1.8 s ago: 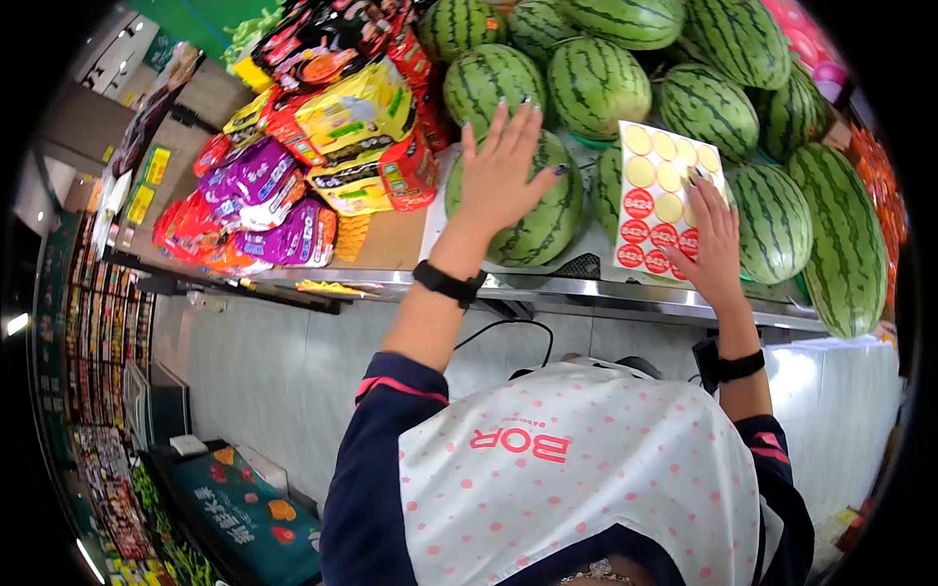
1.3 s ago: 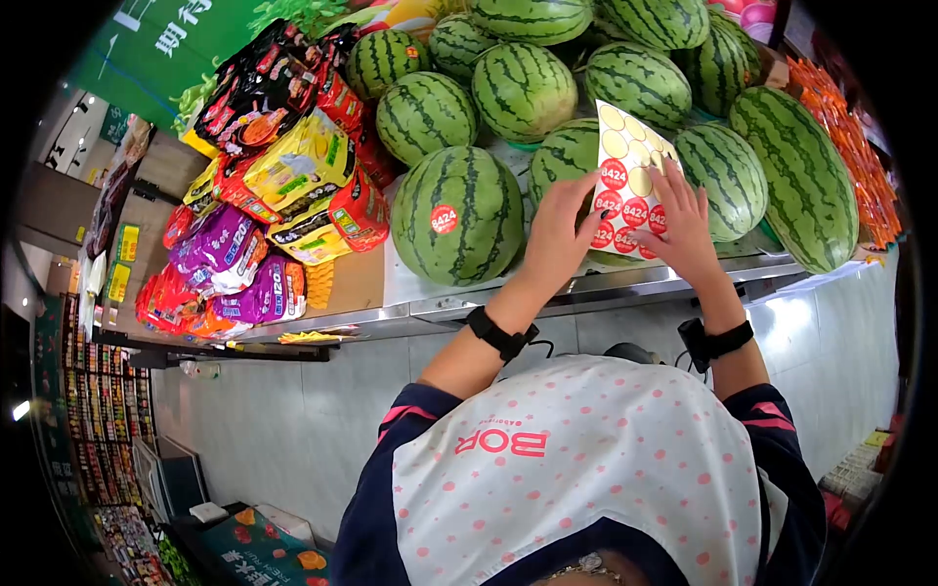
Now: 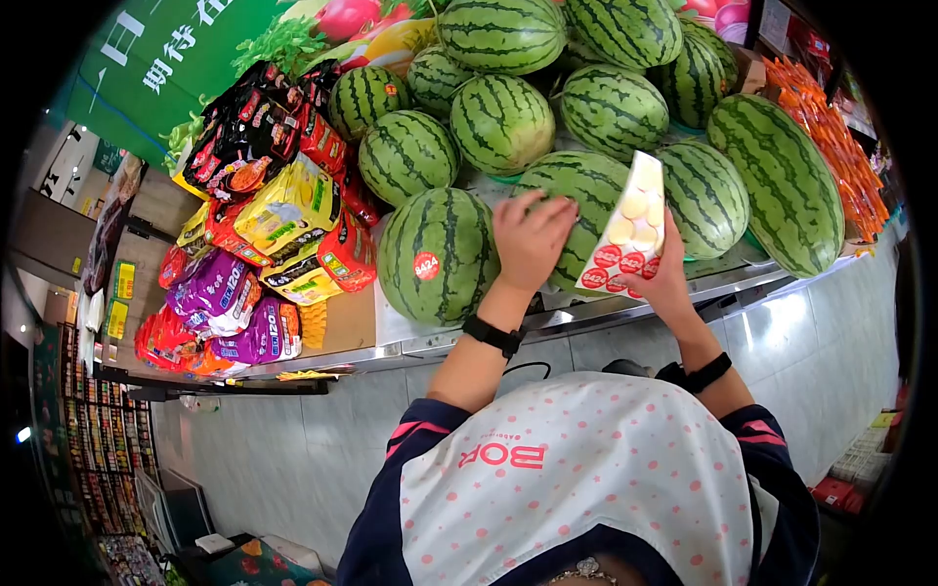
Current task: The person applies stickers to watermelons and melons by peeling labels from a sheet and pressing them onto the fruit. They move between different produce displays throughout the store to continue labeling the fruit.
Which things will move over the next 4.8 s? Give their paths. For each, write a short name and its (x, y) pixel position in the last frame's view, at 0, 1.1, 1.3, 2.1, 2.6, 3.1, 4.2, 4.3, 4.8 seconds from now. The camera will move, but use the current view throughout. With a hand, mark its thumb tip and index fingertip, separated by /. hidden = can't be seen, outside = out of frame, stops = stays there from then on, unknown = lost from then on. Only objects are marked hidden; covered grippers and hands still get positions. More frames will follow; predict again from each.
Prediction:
white sticker sheet: (630, 231) (626, 234) (610, 204) (605, 204) (600, 205) (615, 205) (767, 315) (775, 316) (788, 314)
round red 8424 sticker: (607, 256) hidden hidden (575, 234) (580, 236) hidden (715, 195) (735, 196) (729, 195)
round red 8424 sticker: (632, 262) hidden hidden (606, 236) (603, 238) (618, 232) hidden hidden hidden
left hand: (561, 213)/(566, 198) (623, 233)/(627, 183) (614, 264)/(630, 237) (572, 240)/(578, 206) (569, 234)/(576, 216) (572, 255)/(584, 247) (720, 181)/(721, 145) (752, 164)/(753, 125) (749, 172)/(744, 137)
right hand: (618, 275)/(661, 210) (629, 275)/(666, 219) (619, 242)/(642, 196) (602, 234)/(594, 191) (599, 237)/(591, 197) (608, 239)/(607, 192) (773, 319)/(779, 300) (779, 318)/(785, 300) (790, 315)/(795, 294)

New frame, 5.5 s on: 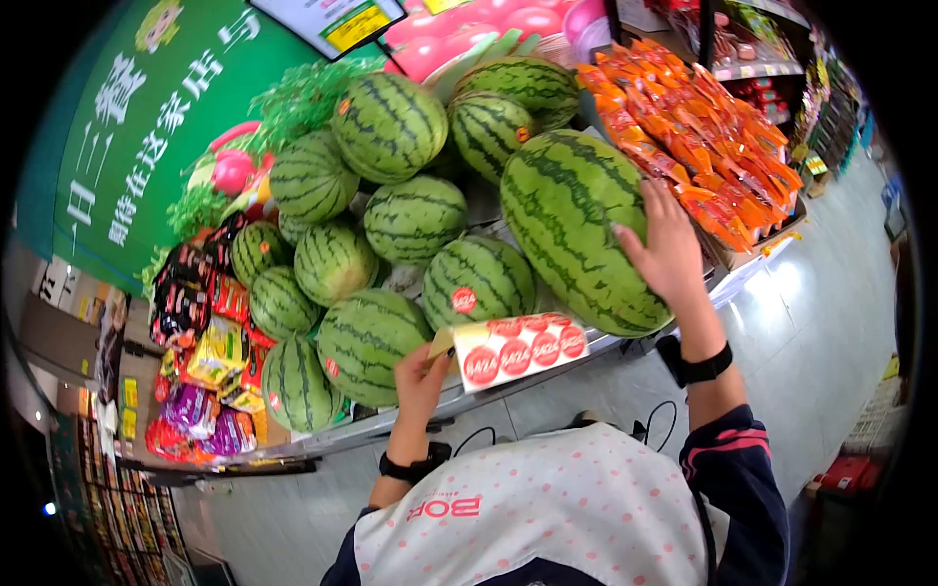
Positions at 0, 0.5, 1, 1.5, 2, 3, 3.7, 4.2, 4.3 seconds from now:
white sticker sheet: (513, 347) (474, 307) (483, 308) (368, 300) (285, 345) (296, 360) stops
left hand: (443, 352)/(446, 344) (422, 309)/(423, 296) (447, 351)/(463, 346) (316, 376)/(306, 350) (305, 360)/(297, 348) (310, 381)/(310, 377) stops
right hand: (622, 222)/(651, 180) (630, 234)/(658, 187) (527, 326)/(529, 249) (404, 293)/(400, 285) (302, 339)/(302, 320) (310, 351)/(310, 333) (314, 352)/(313, 329) (314, 349)/(313, 321) (313, 351)/(312, 321)

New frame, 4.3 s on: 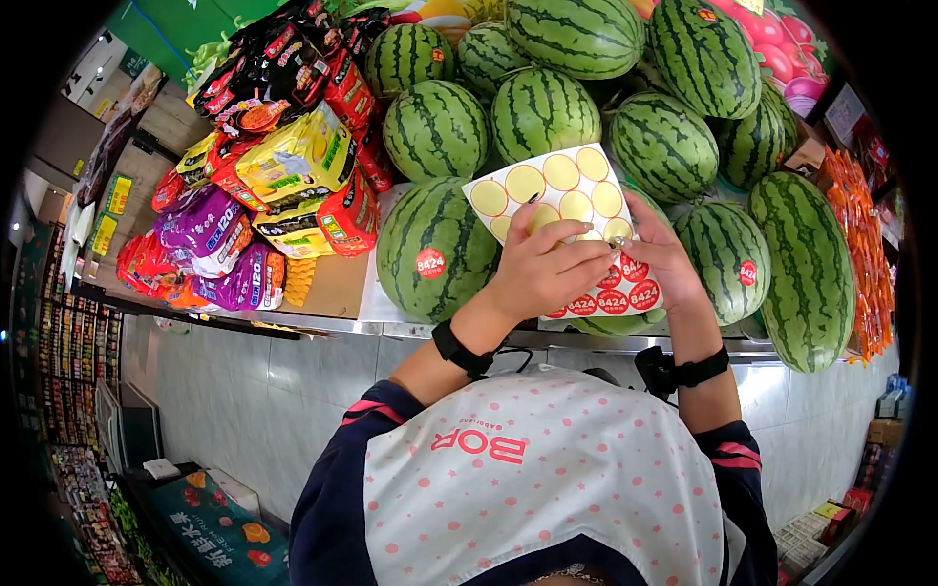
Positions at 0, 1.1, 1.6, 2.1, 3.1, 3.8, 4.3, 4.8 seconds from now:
white sticker sheet: (564, 230) (566, 231) (561, 230) (559, 231) (576, 180) (541, 146) (728, 210) (764, 282)
round red 8424 sticker: (608, 274) (455, 102) (453, 108) stops
round red 8424 sticker: (635, 267) (629, 265) (628, 263) (627, 262) (634, 239) (619, 220) (573, 112) (571, 107)
round red 8424 sticker: hidden (561, 281) (561, 285) (563, 286) hidden hidden (704, 227) (741, 291)
left hand: (592, 267)/(603, 261) (451, 110)/(456, 108) (475, 99)/(491, 70) (474, 90)/(482, 65) (618, 231)/(633, 210) (590, 210)/(619, 207) (573, 111)/(583, 104) (565, 110)/(579, 86)
right hand: (623, 234)/(605, 187) (619, 236)/(615, 191) (615, 236)/(609, 190) (617, 233)/(610, 189) (657, 204)/(639, 157) (625, 179)/(592, 126) (769, 234)/(768, 203) (796, 328)/(802, 305)

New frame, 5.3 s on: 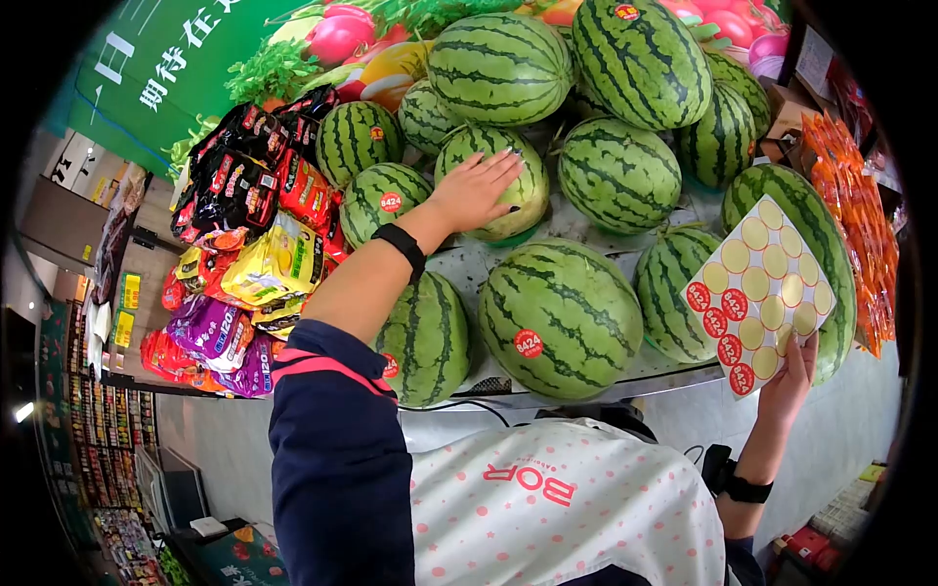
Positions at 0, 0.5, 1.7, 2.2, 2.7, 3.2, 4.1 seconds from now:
white sticker sheet: (759, 293) (757, 260) (742, 286) (760, 286) (753, 310) (769, 344) (777, 351)
round red 8424 sticker: (734, 303) (731, 275) (717, 294) (742, 281) (766, 268) (633, 152) (644, 147)
left hand: (504, 204)/(524, 165) (518, 181)/(527, 138) (706, 282)/(726, 268) (738, 318)/(757, 317) (761, 279)/(766, 264) (635, 154)/(635, 142) (655, 200)/(655, 155)
right hand: (794, 334)/(800, 308) (801, 307)/(804, 277) (760, 329)/(727, 252) (793, 331)/(755, 262) (794, 336)/(767, 281) (796, 381)/(788, 338) (799, 383)/(785, 341)

